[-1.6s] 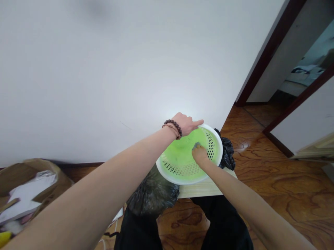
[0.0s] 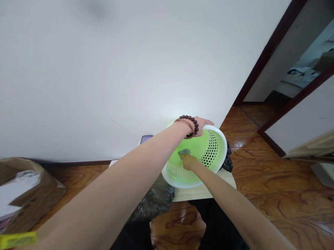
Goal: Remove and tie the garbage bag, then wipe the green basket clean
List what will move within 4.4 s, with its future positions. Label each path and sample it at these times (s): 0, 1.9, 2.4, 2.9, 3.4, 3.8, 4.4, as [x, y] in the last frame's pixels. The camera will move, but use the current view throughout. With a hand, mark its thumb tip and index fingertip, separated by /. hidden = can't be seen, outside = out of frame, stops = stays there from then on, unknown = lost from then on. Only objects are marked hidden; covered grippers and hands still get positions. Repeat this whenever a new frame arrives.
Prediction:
small grey cleaning cloth: [184, 153] hidden hidden [179, 149] [189, 145] [187, 149] [186, 153]
left hand: [198, 133]/[212, 123] [196, 131]/[204, 125] unknown

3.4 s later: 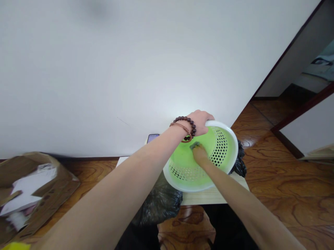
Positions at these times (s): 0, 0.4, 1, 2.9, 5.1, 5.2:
small grey cleaning cloth: [195, 145] [193, 150] [192, 154] [188, 158] hidden [178, 153]
left hand: [203, 129]/[213, 126] [201, 129]/[212, 125] [201, 129]/[212, 125] [197, 130]/[210, 125] stops
right hand: [194, 152]/[191, 152] [194, 154]/[190, 154] [194, 158]/[190, 158] [194, 164]/[187, 164] [172, 148]/[173, 145] [180, 152]/[180, 151]

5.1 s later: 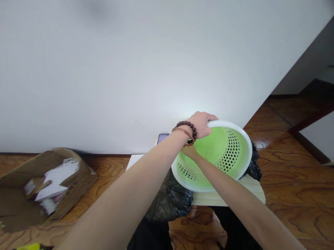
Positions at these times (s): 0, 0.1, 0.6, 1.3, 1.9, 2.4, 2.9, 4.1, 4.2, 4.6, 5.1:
small grey cleaning cloth: hidden [186, 153] [183, 153] [197, 156] [199, 156] [202, 156] [181, 150] hidden hidden hidden hidden
right hand: [180, 148]/[182, 145] [188, 152]/[188, 151] [188, 155]/[186, 156] [200, 160]/[196, 161] [199, 162]/[196, 164] [203, 162]/[200, 163] [183, 155]/[180, 155] unknown

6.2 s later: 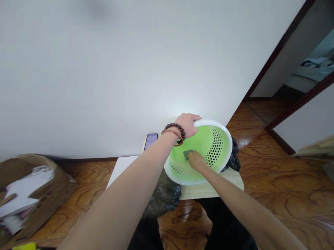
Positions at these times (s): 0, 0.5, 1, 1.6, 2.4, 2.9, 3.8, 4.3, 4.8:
green plastic basket with white rim: [199, 150] [201, 149] [200, 151] [200, 150] [200, 150] [200, 151] [192, 153] [196, 150] [198, 152]
small grey cleaning cloth: [187, 154] [194, 154] [173, 152] [175, 148] [186, 156] [175, 154] hidden hidden [202, 146]
left hand: [193, 129]/[203, 123] [192, 129]/[202, 122] [191, 130]/[202, 123] [192, 130]/[202, 124] [193, 130]/[203, 124] [193, 130]/[204, 125] [176, 133]/[174, 114] [186, 123]/[198, 104] [193, 123]/[200, 113]
right hand: [191, 157]/[187, 157] [196, 156]/[193, 158] [174, 154]/[170, 152] [171, 152]/[169, 151] [188, 160]/[185, 161] [177, 155]/[173, 152] unknown

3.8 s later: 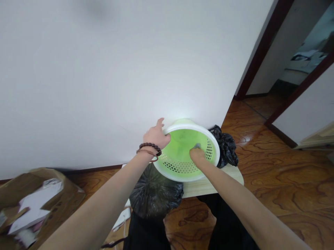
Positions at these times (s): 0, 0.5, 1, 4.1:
small grey cleaning cloth: hidden hidden [198, 146] [188, 145]
left hand: [170, 134]/[167, 118] [177, 125]/[186, 108] [184, 124]/[190, 115] [188, 130]/[193, 125]

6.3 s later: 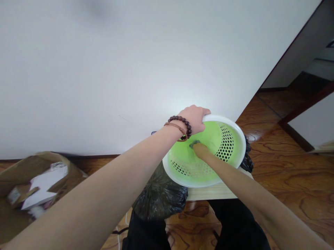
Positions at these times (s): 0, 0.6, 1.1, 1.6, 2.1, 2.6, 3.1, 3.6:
small grey cleaning cloth: [194, 144] [195, 147] [197, 150] [195, 154] [192, 156] [182, 153] [180, 153] [178, 152]
right hand: [193, 147]/[191, 146] [196, 153]/[193, 153] [201, 155]/[197, 155] [201, 160]/[193, 157] [197, 161]/[190, 159] [189, 158]/[181, 155] [185, 158]/[178, 155] [179, 156]/[174, 150]

